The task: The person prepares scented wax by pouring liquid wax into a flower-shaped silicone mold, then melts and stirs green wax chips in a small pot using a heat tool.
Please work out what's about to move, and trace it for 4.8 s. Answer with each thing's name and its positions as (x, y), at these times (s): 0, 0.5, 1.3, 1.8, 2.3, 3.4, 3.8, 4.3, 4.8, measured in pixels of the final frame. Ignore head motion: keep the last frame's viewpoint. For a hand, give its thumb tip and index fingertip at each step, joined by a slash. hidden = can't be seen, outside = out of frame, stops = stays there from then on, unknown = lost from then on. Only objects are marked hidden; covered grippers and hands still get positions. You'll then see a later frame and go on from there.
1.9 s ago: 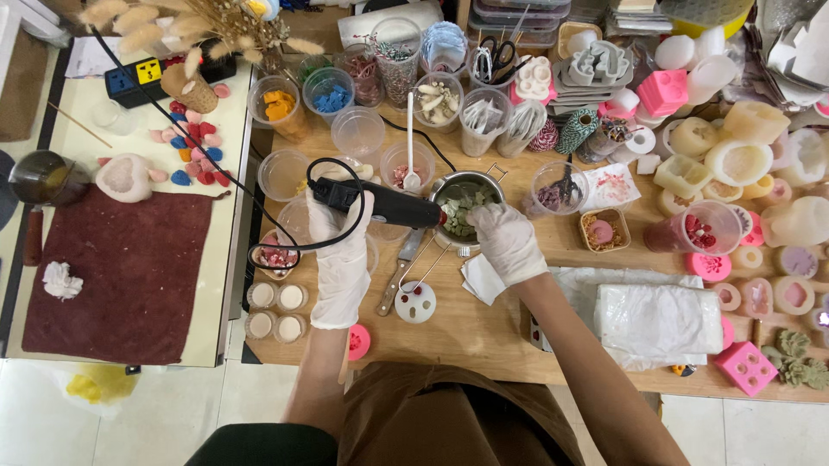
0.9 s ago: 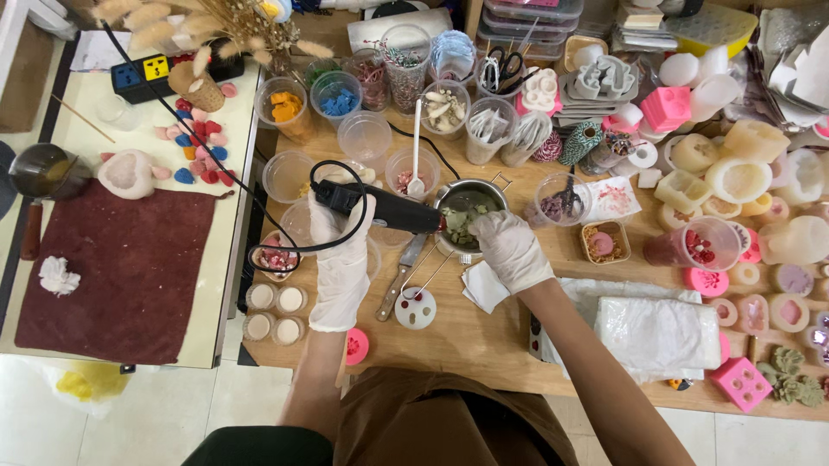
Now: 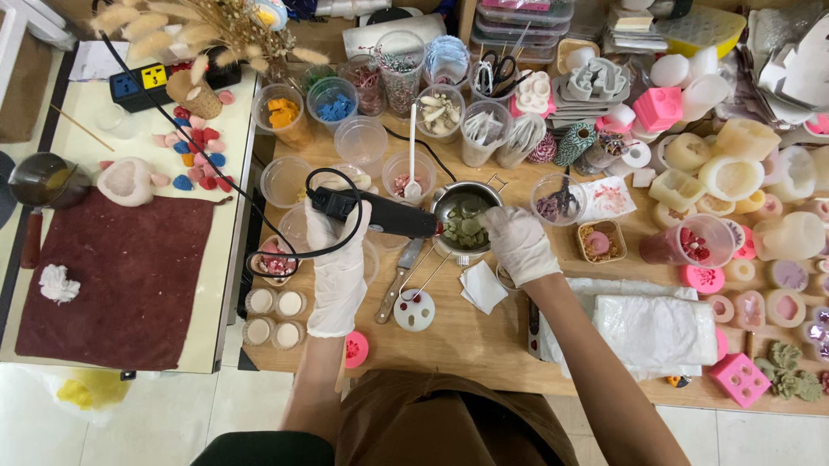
metal stirring spoon: (471, 215) (468, 232) (480, 202) (472, 232) (482, 228) (482, 213) (476, 234) stops
right hand: (486, 219)/(491, 220) (475, 229)/(486, 233) (488, 214)/(495, 214) (491, 233)/(487, 232) (497, 228)/(498, 225) (493, 225)/(499, 221) (490, 237)/(494, 234) stops

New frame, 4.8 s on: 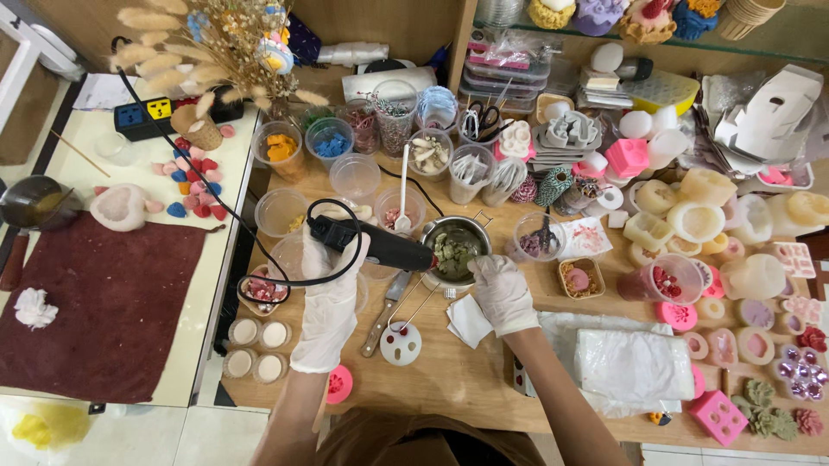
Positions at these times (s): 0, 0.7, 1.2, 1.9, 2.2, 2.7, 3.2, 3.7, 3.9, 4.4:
metal stirring spoon: (465, 265) (467, 260) (469, 262) (470, 250) (472, 255) (461, 253) (456, 244) (454, 240) (453, 232) (458, 244)
left hand: (364, 239)/(347, 215) (357, 243)/(335, 221) (357, 241)/(337, 218) (356, 245)/(334, 227) (359, 245)/(337, 220) stops
right hand: (472, 267)/(479, 269) (476, 259)/(480, 256) (482, 270)/(484, 268) (477, 257)/(481, 258) (480, 260)/(483, 257) (471, 256)/(477, 256) (460, 245)/(465, 245) (457, 238)/(464, 241) (459, 230)/(466, 236) (462, 242)/(467, 246)

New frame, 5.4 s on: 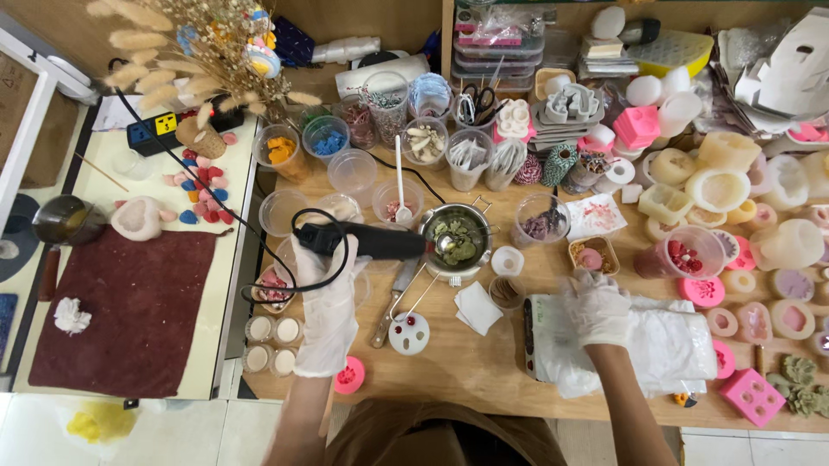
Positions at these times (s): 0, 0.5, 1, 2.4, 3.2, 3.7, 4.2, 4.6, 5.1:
black heat gun: (363, 241) (395, 242) (422, 252) (400, 250) (395, 253) stops
left hand: (352, 241)/(329, 217) (386, 240)/(357, 218) (413, 250)/(388, 223) (398, 241)/(386, 230) (384, 245)/(366, 225) (379, 244)/(362, 224) (385, 242)/(372, 226) (386, 241)/(375, 225) (382, 245)/(367, 227)
right hand: (565, 282)/(577, 268) (563, 275)/(571, 281) (565, 275)/(572, 285) (566, 277)/(575, 282) stops

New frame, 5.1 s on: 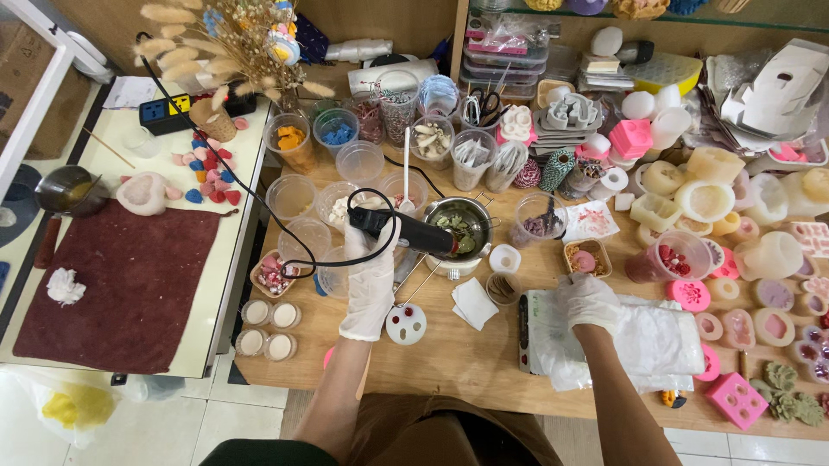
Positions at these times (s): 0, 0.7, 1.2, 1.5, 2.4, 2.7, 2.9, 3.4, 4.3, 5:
black heat gun: (402, 229) (399, 230) (395, 229) (391, 230) (382, 224) stops
left hand: (394, 223)/(380, 206) (388, 224)/(374, 205) (385, 223)/(371, 207) (381, 224)/(369, 208) (371, 220)/(352, 202) stops
right hand: (560, 276)/(573, 282) (562, 276)/(573, 284) (502, 237)/(519, 218) (486, 221)/(494, 224) (479, 251)/(477, 244) (470, 256)/(470, 253) (481, 244)/(480, 243) (489, 240)/(480, 229) (484, 244)/(488, 245) (489, 248)/(487, 240)

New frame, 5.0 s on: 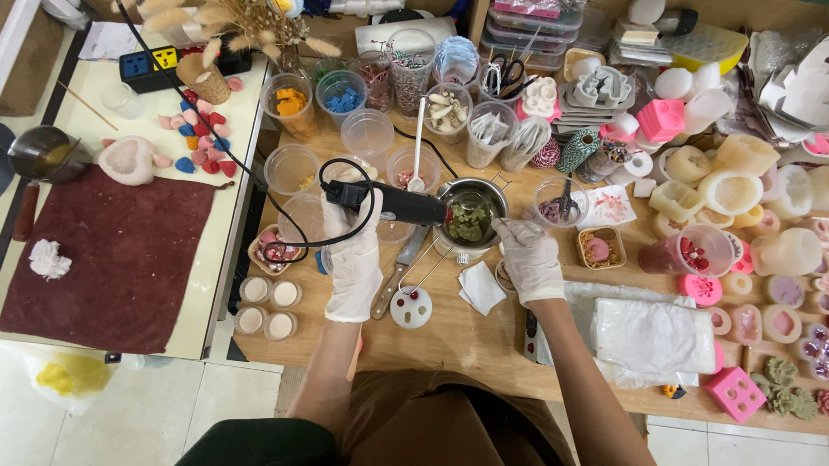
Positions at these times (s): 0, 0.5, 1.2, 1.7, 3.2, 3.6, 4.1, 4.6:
black heat gun: (387, 203) (388, 205) (388, 206) (389, 204) (391, 204) (392, 192) (413, 194) (414, 201)
metal stirring spoon: (488, 225) (485, 222) (478, 231) (476, 229) (481, 207) (488, 214) (491, 218) (484, 230)
left hand: (375, 196)/(356, 176) (376, 197)/(358, 176) (376, 197)/(359, 177) (376, 200)/(357, 179) (378, 197)/(361, 179) (380, 191)/(360, 170) (419, 194)/(404, 170) (414, 199)/(401, 179)
right hand: (499, 232)/(497, 223) (498, 234)/(498, 235) (489, 240)/(493, 238) (489, 243)/(489, 239) (497, 219)/(496, 218) (502, 225)/(503, 224) (501, 233)/(503, 227) (495, 242)/(493, 234)

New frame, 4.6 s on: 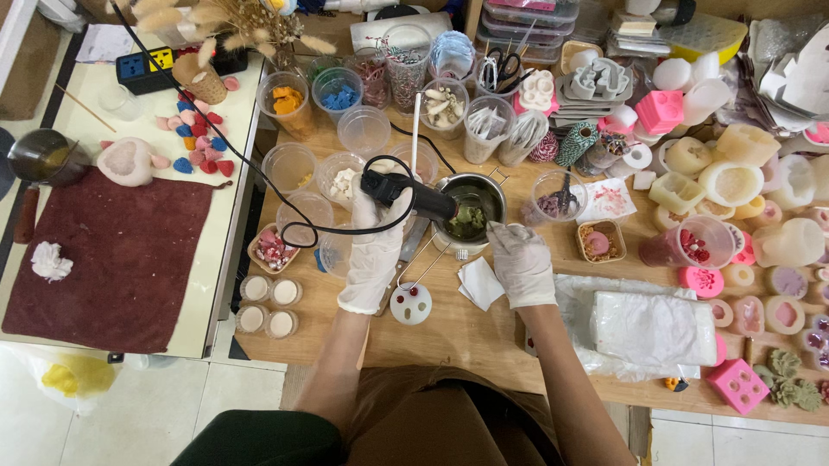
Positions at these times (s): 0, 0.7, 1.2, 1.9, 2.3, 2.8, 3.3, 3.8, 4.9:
right hand: (493, 236)/(491, 227) (487, 247)/(484, 237) (489, 252)/(487, 248) (489, 254)/(488, 252) (488, 255)/(486, 254) (494, 233)/(495, 231) (485, 223)/(478, 229) (499, 226)/(488, 232) (494, 233)/(493, 225)

